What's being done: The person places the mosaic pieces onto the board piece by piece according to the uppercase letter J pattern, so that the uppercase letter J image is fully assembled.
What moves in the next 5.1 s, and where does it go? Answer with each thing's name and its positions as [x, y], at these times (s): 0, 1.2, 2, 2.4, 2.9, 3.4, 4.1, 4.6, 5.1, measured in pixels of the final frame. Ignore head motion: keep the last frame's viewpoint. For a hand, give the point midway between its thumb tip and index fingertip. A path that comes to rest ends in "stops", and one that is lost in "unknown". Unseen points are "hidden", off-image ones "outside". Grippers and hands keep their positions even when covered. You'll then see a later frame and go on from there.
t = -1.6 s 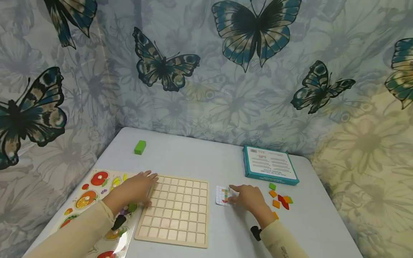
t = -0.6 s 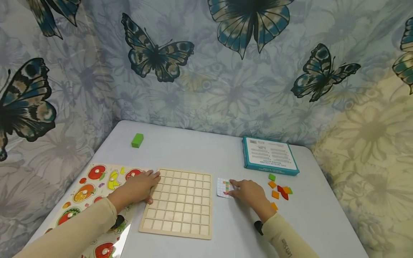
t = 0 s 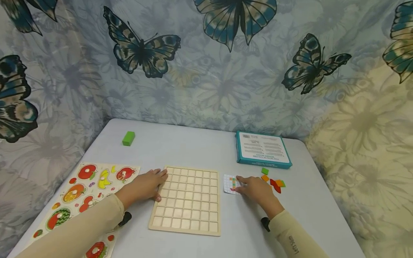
wooden grid board: [188, 199] [205, 199] [211, 200] stops
letter J pattern card: [232, 184] [244, 185] [250, 186] stops
orange square tile: [279, 183] [279, 183] [279, 183] [279, 183] [279, 182] [280, 182] [219, 179] [206, 180] [205, 180]
left hand: [169, 189] [187, 188] [192, 188] stops
right hand: [242, 186] [254, 186] [267, 177] [290, 187] [287, 186] [288, 186] [227, 181] [213, 182] [213, 181]

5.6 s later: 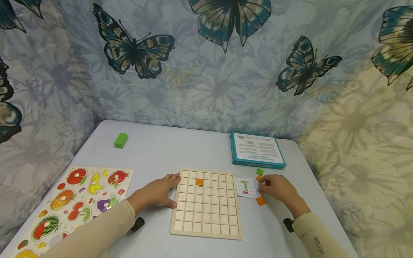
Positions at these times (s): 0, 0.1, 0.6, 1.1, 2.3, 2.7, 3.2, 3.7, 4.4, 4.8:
orange square tile: [263, 188] [263, 188] [263, 189] [250, 184] [214, 183] stops
green square tile: [275, 183] [275, 183] [275, 183] [275, 183] [275, 183] [275, 183] [275, 183] [275, 183] [273, 184] [259, 179]
right hand: [264, 187] [270, 190] [273, 193] [259, 187] [223, 185] [224, 184] [261, 181] [286, 188] [284, 189] [267, 182]

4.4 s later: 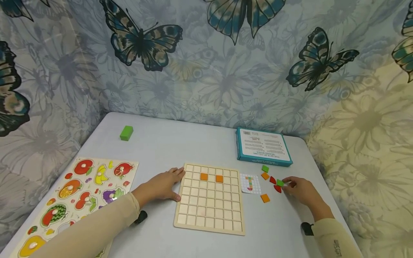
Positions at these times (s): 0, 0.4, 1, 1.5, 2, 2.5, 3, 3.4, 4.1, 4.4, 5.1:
orange square tile: [265, 176] [265, 176] [265, 176] [265, 176] [266, 176] [266, 176] [265, 176] [242, 176] [213, 185] stops
green square tile: [279, 183] [265, 177] [214, 178] stops
right hand: [290, 188] [273, 180] [223, 179] [219, 180] [240, 178] [274, 182] [276, 181] [252, 180] [222, 187] [220, 187] [234, 180]

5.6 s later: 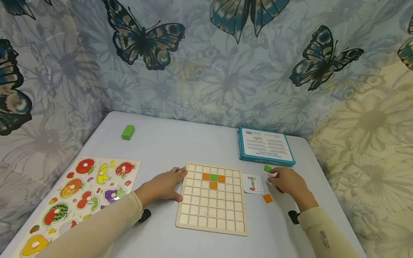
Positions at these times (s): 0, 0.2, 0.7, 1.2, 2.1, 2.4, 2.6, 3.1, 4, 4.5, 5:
orange square tile: [268, 199] [268, 199] [268, 199] [268, 199] [268, 199] [268, 199] [268, 199] [268, 198] [268, 197] [238, 197] [213, 202]
green square tile: [267, 168] [267, 168] [267, 169] [241, 176] [214, 193] stops
right hand: [276, 178] [280, 177] [276, 174] [250, 179] [224, 195] [222, 195] [223, 195] [261, 191] [279, 202] [248, 201] [223, 205]

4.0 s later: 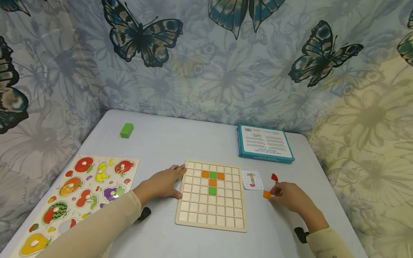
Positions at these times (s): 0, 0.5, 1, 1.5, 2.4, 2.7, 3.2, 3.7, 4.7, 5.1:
orange square tile: [267, 194] [237, 194] [213, 199] stops
red quarter-circle tile: [280, 185] [280, 185] [280, 185] [280, 185] [278, 185] [277, 185] [275, 185] [265, 187] [213, 210] [211, 208]
right hand: [278, 199] [247, 198] [222, 202] [220, 202] [287, 192] [283, 188] [284, 191] [273, 194] [220, 213] [218, 212]

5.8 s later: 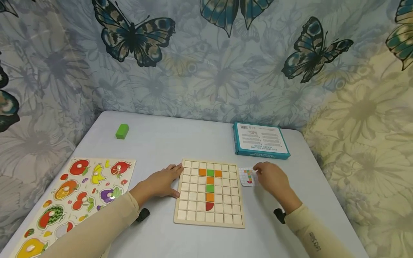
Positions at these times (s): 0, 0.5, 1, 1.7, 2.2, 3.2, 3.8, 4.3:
red quarter-circle tile: [270, 174] [269, 174] [264, 177] [265, 177] [266, 175] [201, 205] stops
right hand: [261, 173] [275, 179] [275, 184] [273, 181] [273, 181] [208, 210] stops

